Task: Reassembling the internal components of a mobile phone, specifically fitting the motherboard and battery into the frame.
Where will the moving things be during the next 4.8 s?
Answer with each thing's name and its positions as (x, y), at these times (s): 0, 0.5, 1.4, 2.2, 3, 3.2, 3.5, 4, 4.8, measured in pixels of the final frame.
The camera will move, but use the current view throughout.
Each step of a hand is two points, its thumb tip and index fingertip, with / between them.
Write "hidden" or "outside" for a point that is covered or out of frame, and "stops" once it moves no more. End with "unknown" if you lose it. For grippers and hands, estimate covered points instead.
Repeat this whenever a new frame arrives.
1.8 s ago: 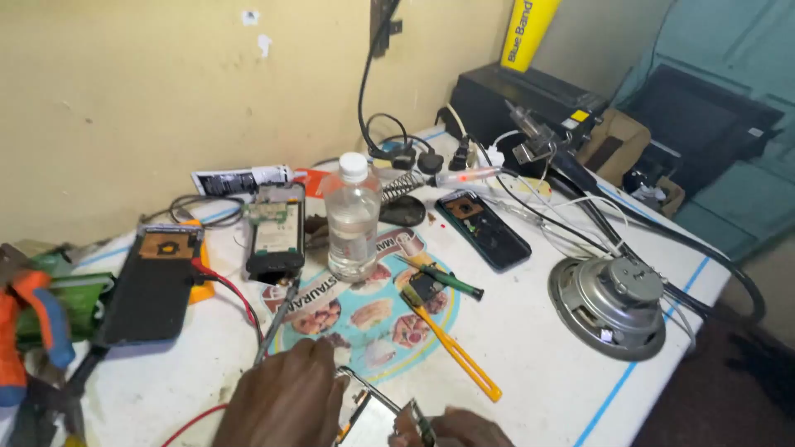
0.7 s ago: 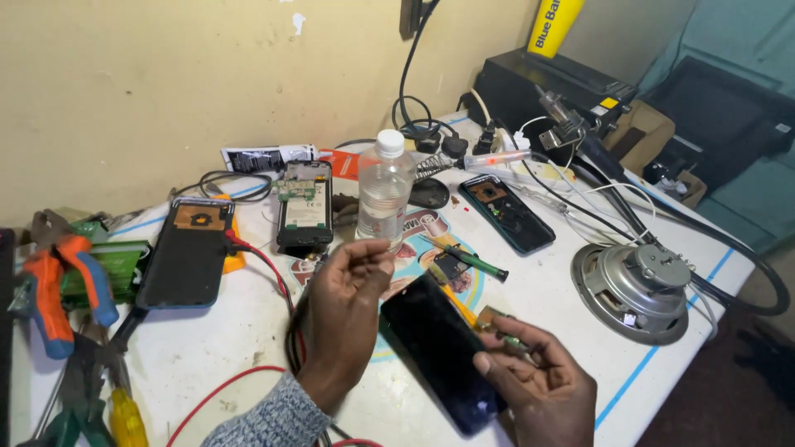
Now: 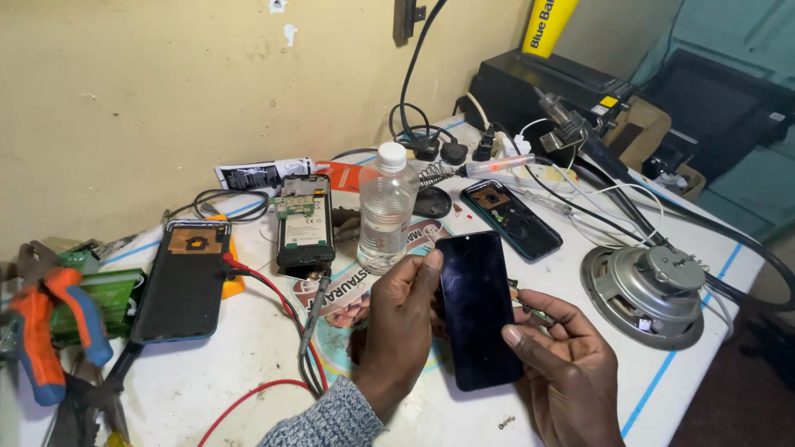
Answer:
opened black smartphone with battery: (478, 310) (476, 293) (451, 313) (456, 321) stops
green phone motherboard with copper shield: (528, 307) (537, 297) (495, 227) (523, 241) (476, 255) (477, 256) (479, 257) (484, 257) (477, 261)
left hand: (434, 254)/(437, 292) (490, 273)/(475, 241) (465, 287)/(462, 269) (472, 296)/(471, 279) (475, 299)/(476, 269) (481, 335)/(486, 282) (484, 367)/(481, 263) (497, 368)/(466, 243) (476, 313)/(480, 286)
right hand: (507, 337)/(523, 295) (496, 328)/(527, 297) (507, 226)/(505, 214) (533, 229)/(522, 218) (486, 265)/(485, 233) (488, 265)/(489, 242) (487, 271)/(490, 251) (495, 270)/(496, 253) (494, 263)/(484, 241)

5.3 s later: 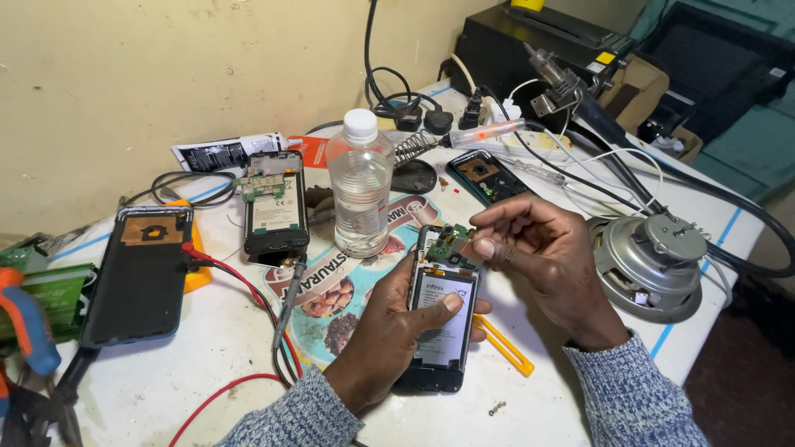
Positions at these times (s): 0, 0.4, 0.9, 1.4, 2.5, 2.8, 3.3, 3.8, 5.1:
opened black smartphone with battery: (440, 309) (439, 308) (439, 310) (438, 310) (437, 310) (436, 309) (436, 313) (433, 318) (438, 326)
green phone motherboard with copper shield: (455, 247) (447, 247) (447, 249) (446, 250) (445, 251) (444, 250) (443, 253) (440, 260) (438, 263)
left hand: (463, 297)/(464, 259) (461, 296)/(461, 256) (460, 296)/(459, 258) (459, 295)/(461, 258) (460, 295)/(457, 258) (459, 296)/(457, 253) (454, 276)/(461, 256) (445, 265)/(464, 257) (447, 262)/(456, 256)
right hand: (478, 248)/(477, 222) (473, 245)/(469, 229) (468, 243)/(467, 226) (476, 241)/(475, 231) (474, 242)/(480, 244) (468, 251)/(478, 230) (468, 249)/(478, 227) (472, 246)/(461, 237) (447, 243)/(459, 250)

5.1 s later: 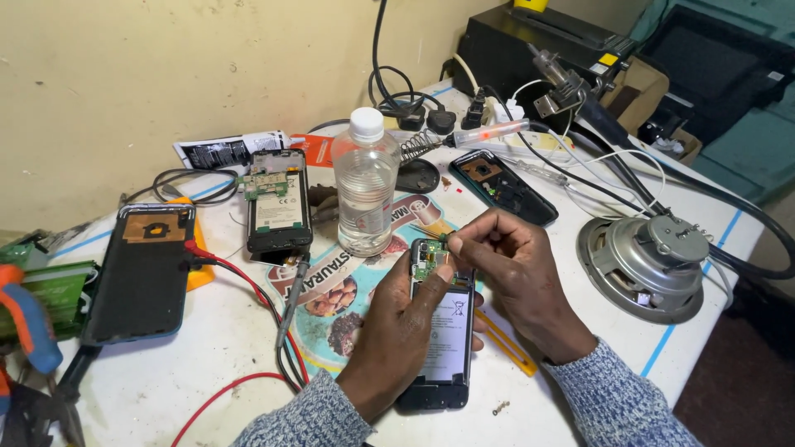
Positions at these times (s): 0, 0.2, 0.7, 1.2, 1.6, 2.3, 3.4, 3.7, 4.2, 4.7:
opened black smartphone with battery: (441, 325) (442, 330) (442, 330) (445, 330) (480, 267) (429, 286) (453, 328) (452, 331) (442, 329) (441, 336)
green phone motherboard with copper shield: (441, 262) (441, 266) (441, 266) (445, 265) hidden hidden (457, 271) (456, 275) (449, 271) (447, 274)
left hand: (451, 261)/(459, 256) (450, 268)/(455, 265) (451, 270)/(455, 262) (462, 269)/(464, 258) (462, 294)/(473, 230) (462, 264)/(479, 207) (484, 285)/(485, 275) (481, 287)/(479, 286) (471, 280)/(471, 283) (474, 286)/(470, 288)
right hand: (450, 242)/(462, 249) (447, 253)/(458, 251) (447, 246)/(459, 253) (461, 247)/(466, 251) (500, 269)/(491, 229) (521, 293)/(533, 258) (479, 250)/(469, 249) (466, 252)/(467, 257) (472, 252)/(469, 245) (491, 271)/(464, 269)

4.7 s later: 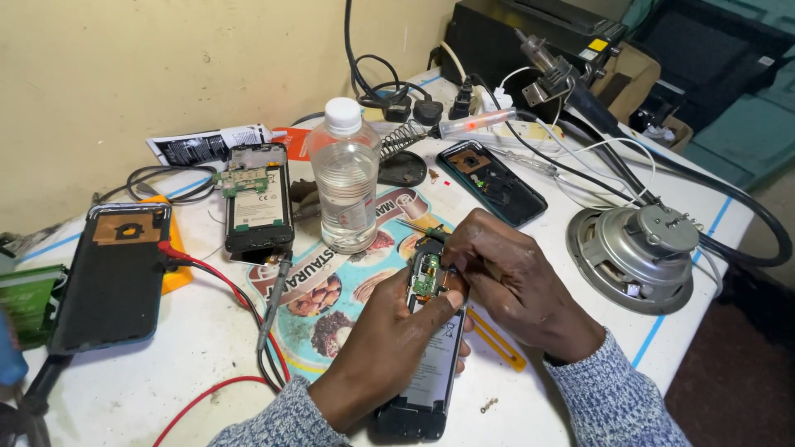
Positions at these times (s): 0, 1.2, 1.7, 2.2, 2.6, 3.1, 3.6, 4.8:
opened black smartphone with battery: (427, 339) (435, 341) (437, 342) (437, 341) (449, 350) (460, 352) (463, 353) (454, 357)
green phone motherboard with copper shield: (434, 276) (436, 280) (434, 280) (433, 279) (445, 293) (458, 308) (463, 316) (451, 300)
left hand: (461, 288)/(457, 289) (462, 294)/(466, 278) (462, 291)/(470, 275) (460, 288)/(468, 276) (469, 303)/(477, 280) (485, 324)/(478, 312) (488, 334)/(479, 315) (472, 308)/(475, 273)
right hand: (478, 272)/(450, 270) (475, 284)/(459, 272) (471, 289)/(456, 267) (470, 286)/(454, 265) (477, 282)/(482, 274) (484, 298)/(494, 284) (489, 316)/(494, 297) (475, 279)/(483, 277)

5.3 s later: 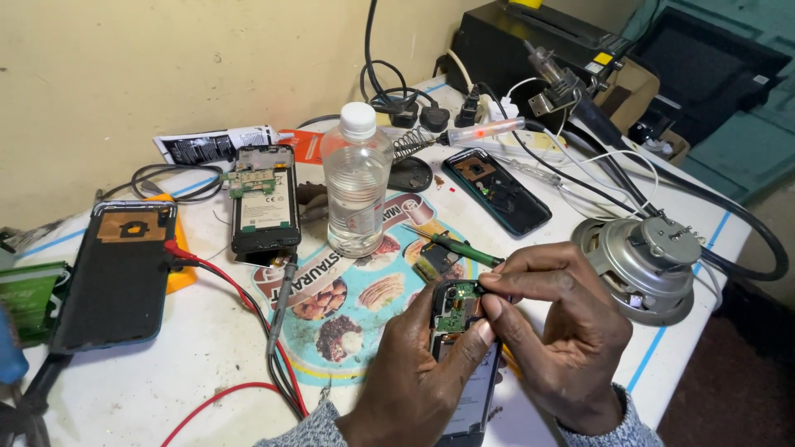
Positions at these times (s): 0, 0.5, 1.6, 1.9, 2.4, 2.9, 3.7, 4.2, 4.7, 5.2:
opened black smartphone with battery: (463, 370) (468, 375) (465, 348) (457, 363) (456, 370) (457, 376) (453, 377) (421, 337) (406, 325) (402, 325)
green phone motherboard with copper shield: (463, 312) (467, 315) (474, 311) (466, 300) (466, 303) (462, 306) (451, 306) (423, 272) (407, 261) (401, 261)
green precision screwdriver: (461, 248) (461, 248) (461, 248) (461, 248) (461, 248) (461, 248) (461, 248) (464, 250) (472, 210) (511, 210)
left hand: (488, 321)/(495, 293) (491, 327)/(490, 281) (497, 321)/(496, 302) (487, 310)/(494, 286) (486, 315)/(491, 290) (486, 312)/(488, 293) (478, 309)/(483, 279) (428, 257)/(431, 258) (408, 244)/(420, 246) (405, 243)/(427, 254)
right hand: (493, 291)/(491, 277) (498, 289)/(504, 279) (505, 286)/(520, 279) (498, 279)/(492, 272) (486, 281)/(484, 278) (474, 280)/(491, 285) (462, 282)/(469, 283) (512, 254)/(506, 258) (488, 228)/(484, 215) (545, 205)/(517, 195)

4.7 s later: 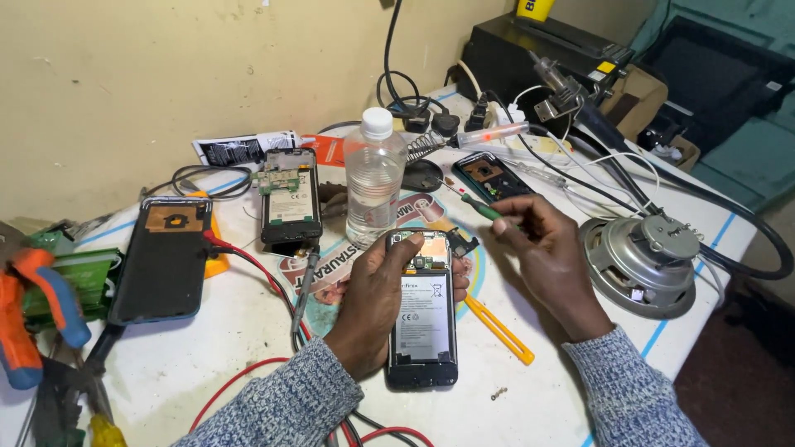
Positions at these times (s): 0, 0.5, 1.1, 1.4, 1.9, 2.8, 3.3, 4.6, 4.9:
opened black smartphone with battery: (421, 309) (417, 309) (424, 310) (425, 315) (426, 322) (423, 329) (425, 330) (425, 328) (415, 304)
green phone motherboard with copper shield: (422, 251) (417, 251) (427, 254) (431, 256) (433, 262) (434, 271) (436, 274) (429, 267) (405, 245)
green precision screwdriver: (482, 209) (515, 211) (513, 211) (514, 195) (506, 215) (507, 224) (511, 225) (497, 257) (495, 274)
left hand: (423, 235)/(433, 238) (420, 235)/(440, 246) (442, 261)/(430, 239) (449, 263)/(447, 239) (451, 258)/(452, 254) (435, 257)/(444, 268) (434, 259)/(446, 271) (429, 238)/(431, 266) (402, 228)/(424, 248)
right hand: (496, 224)/(493, 212) (549, 202)/(523, 193) (486, 206)/(469, 197) (469, 208)/(475, 200) (458, 236)/(468, 227) (456, 241)/(470, 236) (454, 246)/(467, 242) (452, 257)/(448, 244) (452, 270)/(448, 248)

